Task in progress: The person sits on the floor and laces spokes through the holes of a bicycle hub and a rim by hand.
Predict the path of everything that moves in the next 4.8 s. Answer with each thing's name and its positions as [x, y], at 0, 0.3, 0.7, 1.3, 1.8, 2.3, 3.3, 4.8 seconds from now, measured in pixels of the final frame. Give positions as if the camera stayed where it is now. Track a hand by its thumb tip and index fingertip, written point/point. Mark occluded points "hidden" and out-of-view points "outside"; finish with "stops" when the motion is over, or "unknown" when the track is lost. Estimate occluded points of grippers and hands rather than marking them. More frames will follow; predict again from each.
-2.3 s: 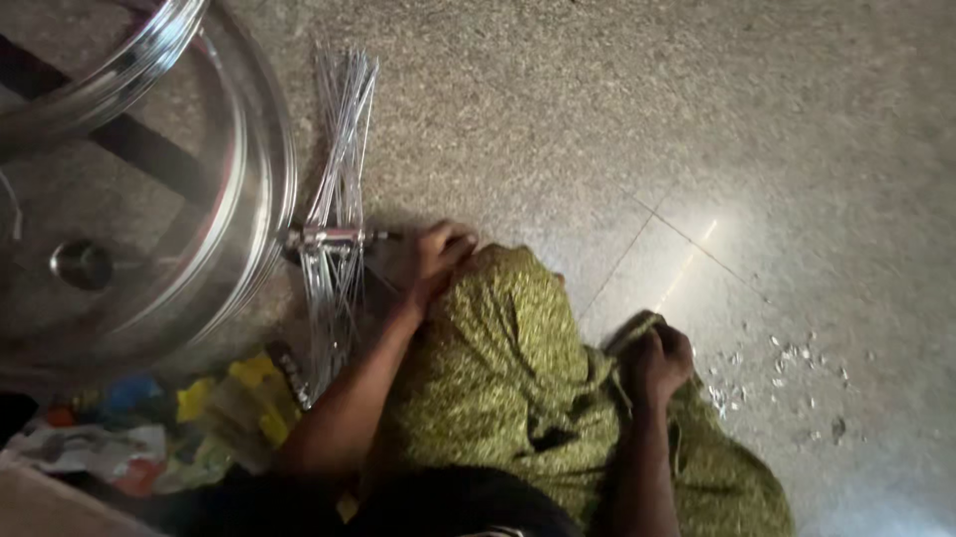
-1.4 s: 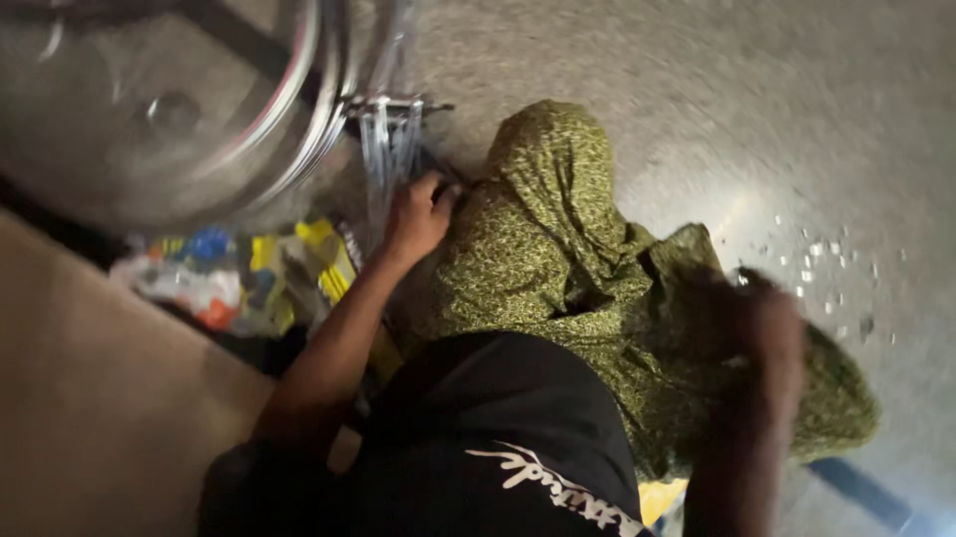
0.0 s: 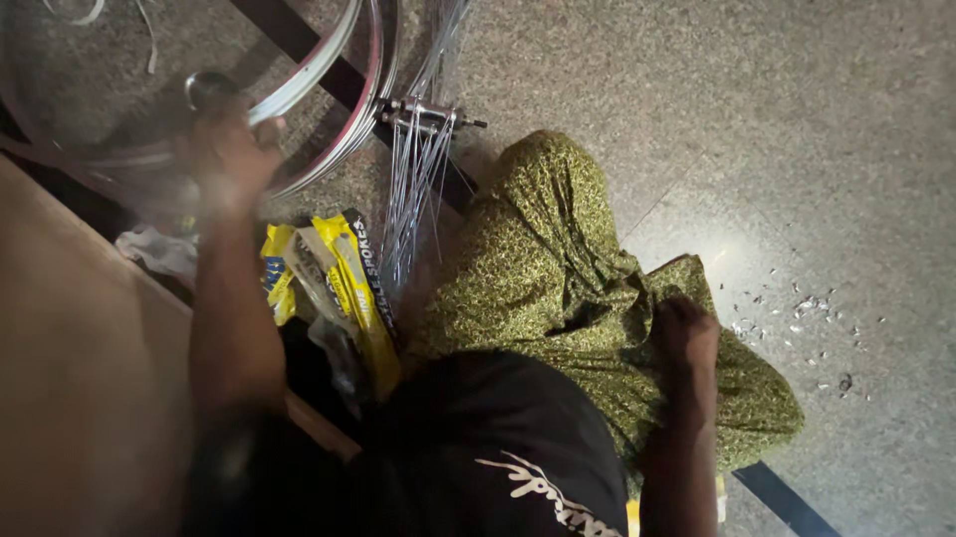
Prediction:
silver bicycle rim: [202, 52] [202, 52] [202, 52] [255, 71] [382, 130] [414, 169] [743, 152] [718, 105]
silver bicycle rim: [164, 30] [147, 36] [199, 35] [209, 9] [185, 11] [164, 14] outside hidden
left hand: [275, 125]/[250, 103] [285, 135]/[262, 125] [291, 143]/[264, 123] [277, 159]/[239, 153] [237, 175]/[209, 175] [125, 93]/[97, 86] [196, 101]/[179, 91] [864, 98]/[837, 34]
right hand: [662, 306]/[659, 306] [657, 292]/[655, 293] [493, 193]/[485, 180] [355, 219]/[348, 190] [460, 273]/[474, 245] [538, 235]/[579, 254] [856, 354]/[839, 358] [723, 349]/[712, 348]

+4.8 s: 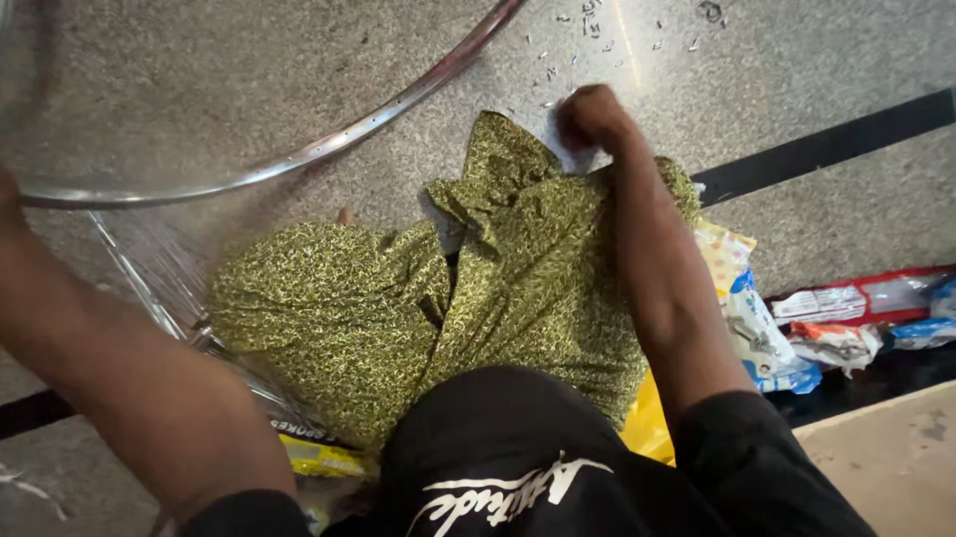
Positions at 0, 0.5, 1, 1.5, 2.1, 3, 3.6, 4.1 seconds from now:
silver bicycle rim: [254, 60] [252, 57] [260, 49] [266, 41] [249, 37] outside outside outside
left hand: [85, 98]/[44, 72] [113, 71]/[67, 50] unknown
right hand: [560, 108]/[559, 116] [472, 251]/[469, 251] [671, 249]/[648, 236] [506, 162]/[502, 146] [476, 161]/[465, 113] [548, 38]/outside outside outside

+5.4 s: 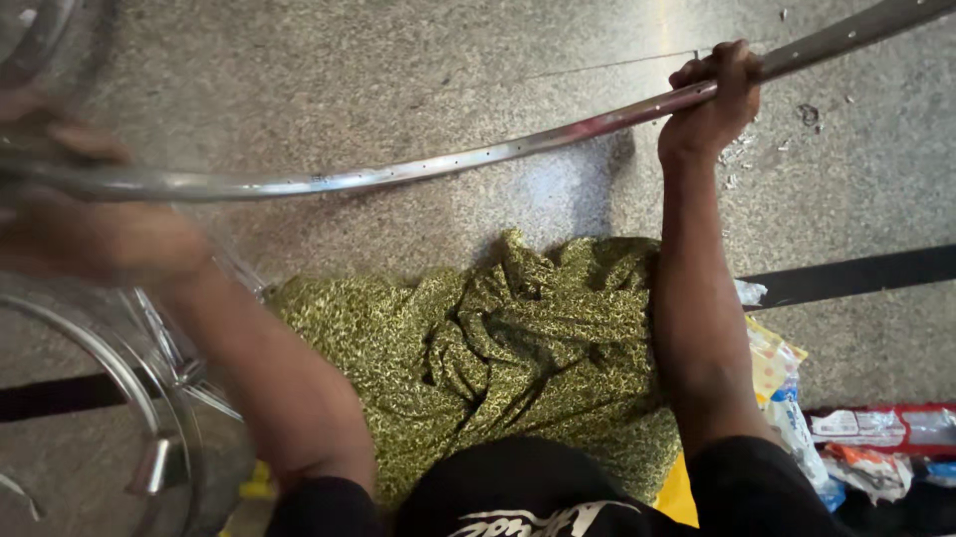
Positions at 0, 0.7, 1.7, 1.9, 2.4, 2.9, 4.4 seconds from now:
silver bicycle rim: [463, 104] [451, 100] [409, 65] [383, 37] [401, 26] [429, 25] [430, 73]
slim bicycle hub with spokes: [190, 352] [190, 352] [190, 352] [190, 352] [190, 352] [190, 352] [224, 329]
left hand: [58, 174]/[94, 103] [18, 188]/[75, 135] [89, 117]/[125, 72] [93, 59]/[122, 38] [237, 116]/[225, 124] [276, 129]/[265, 126] [191, 310]/[125, 306]
right hand: [743, 49]/[727, 52] [749, 18]/[728, 29] [632, 37]/[630, 48] [615, 68]/[624, 71] [597, 90]/[611, 100] [612, 86]/[622, 98] [515, 316]/[518, 305]

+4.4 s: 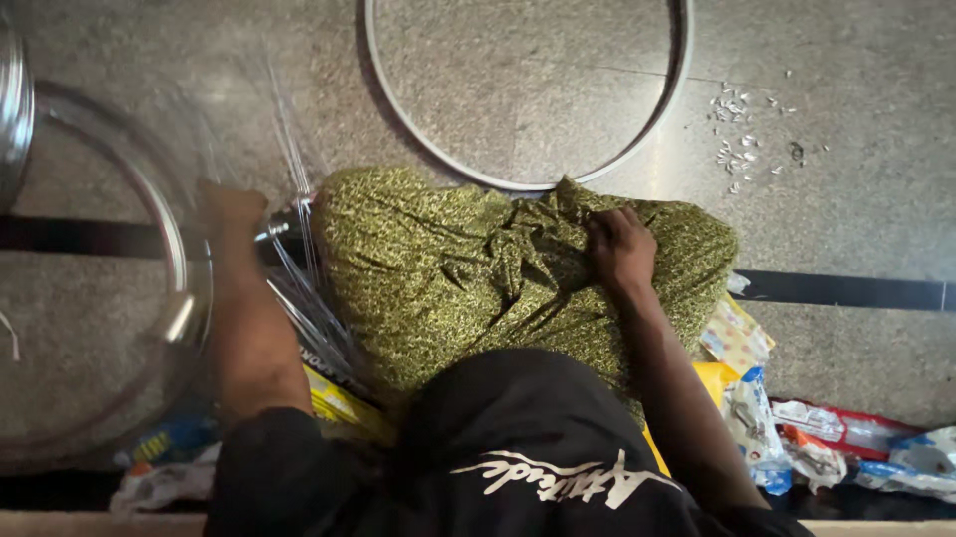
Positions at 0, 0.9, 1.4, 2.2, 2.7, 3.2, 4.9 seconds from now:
bicycle hub with spokes: hidden hidden hidden hidden [358, 175] [362, 194] [427, 0]
slim bicycle hub with spokes: [281, 224] [166, 210] [156, 233] [135, 281] [216, 174] [226, 160] [226, 160]
left hand: [255, 198]/[194, 175] [125, 175]/[64, 151] unknown
right hand: [594, 223]/[596, 216] [572, 209]/[576, 204] [571, 206]/[575, 202] [569, 203]/[572, 202] [570, 205]/[570, 202] [561, 191]/[566, 194] outside

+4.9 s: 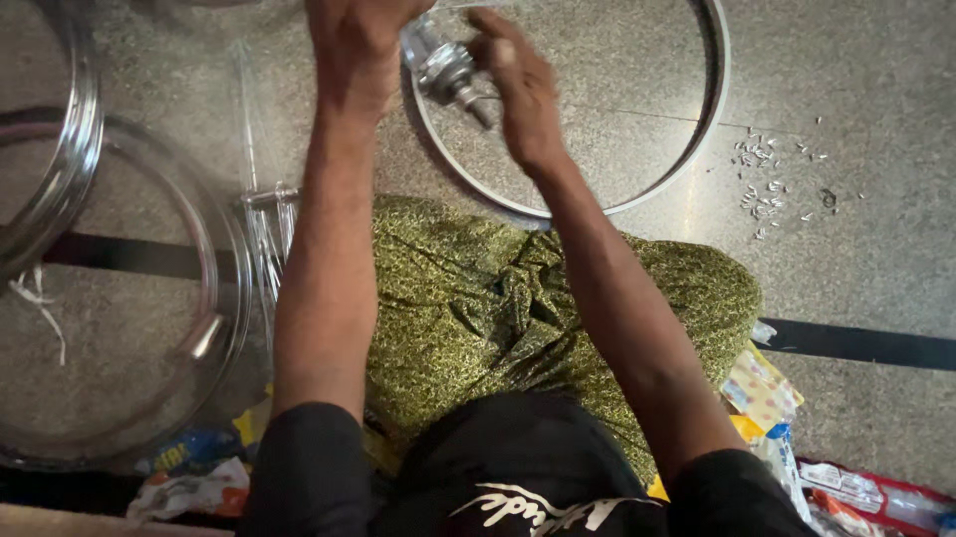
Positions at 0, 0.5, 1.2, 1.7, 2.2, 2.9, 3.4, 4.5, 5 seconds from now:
bicycle hub with spokes: [442, 67] [508, 53] [513, 94] [635, 123] [616, 149] [598, 100] [569, 109] [578, 114] [558, 103]
right hand: [500, 56]/[470, 22] [424, 221]/[450, 101] [686, 75]/[673, 53] [802, 65]/[792, 57] [804, 58]/[805, 38] [697, 111]/[701, 102] [629, 103]/[645, 63] [586, 153]/[580, 148] [570, 143]/[560, 140]

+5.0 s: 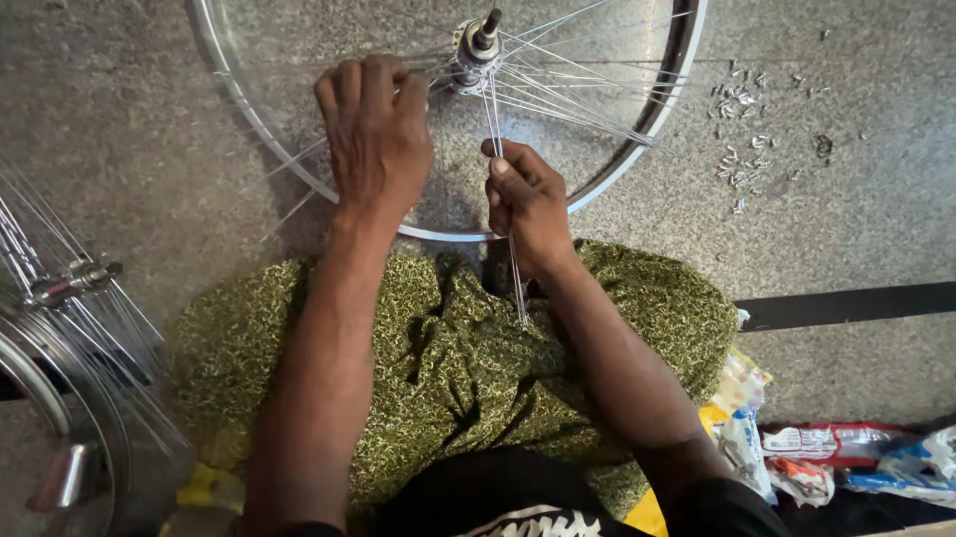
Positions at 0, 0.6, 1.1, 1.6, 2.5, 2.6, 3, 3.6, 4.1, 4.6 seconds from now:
bicycle hub with spokes: [476, 55] [487, 40] [495, 31] [500, 34] [500, 37] [496, 34] [507, 33] [491, 29] [485, 28] [492, 32]
left hand: [409, 94]/[415, 89] [406, 118]/[401, 102] [484, 148]/[485, 147] [479, 134]/[478, 131] [508, 137]/[498, 146] [507, 141]/[499, 150] [507, 139]/[496, 150] [493, 132]/[489, 140] [493, 130]/[484, 140] [485, 126]/[480, 140]
right hand: [499, 164]/[485, 152] [506, 156]/[496, 136] [502, 150]/[497, 129] [513, 149]/[503, 151] [549, 46]/[526, 54] [545, 43]/[525, 59] [548, 41]/[540, 51] outside [648, 67]/[644, 73] [575, 200]/[563, 187]

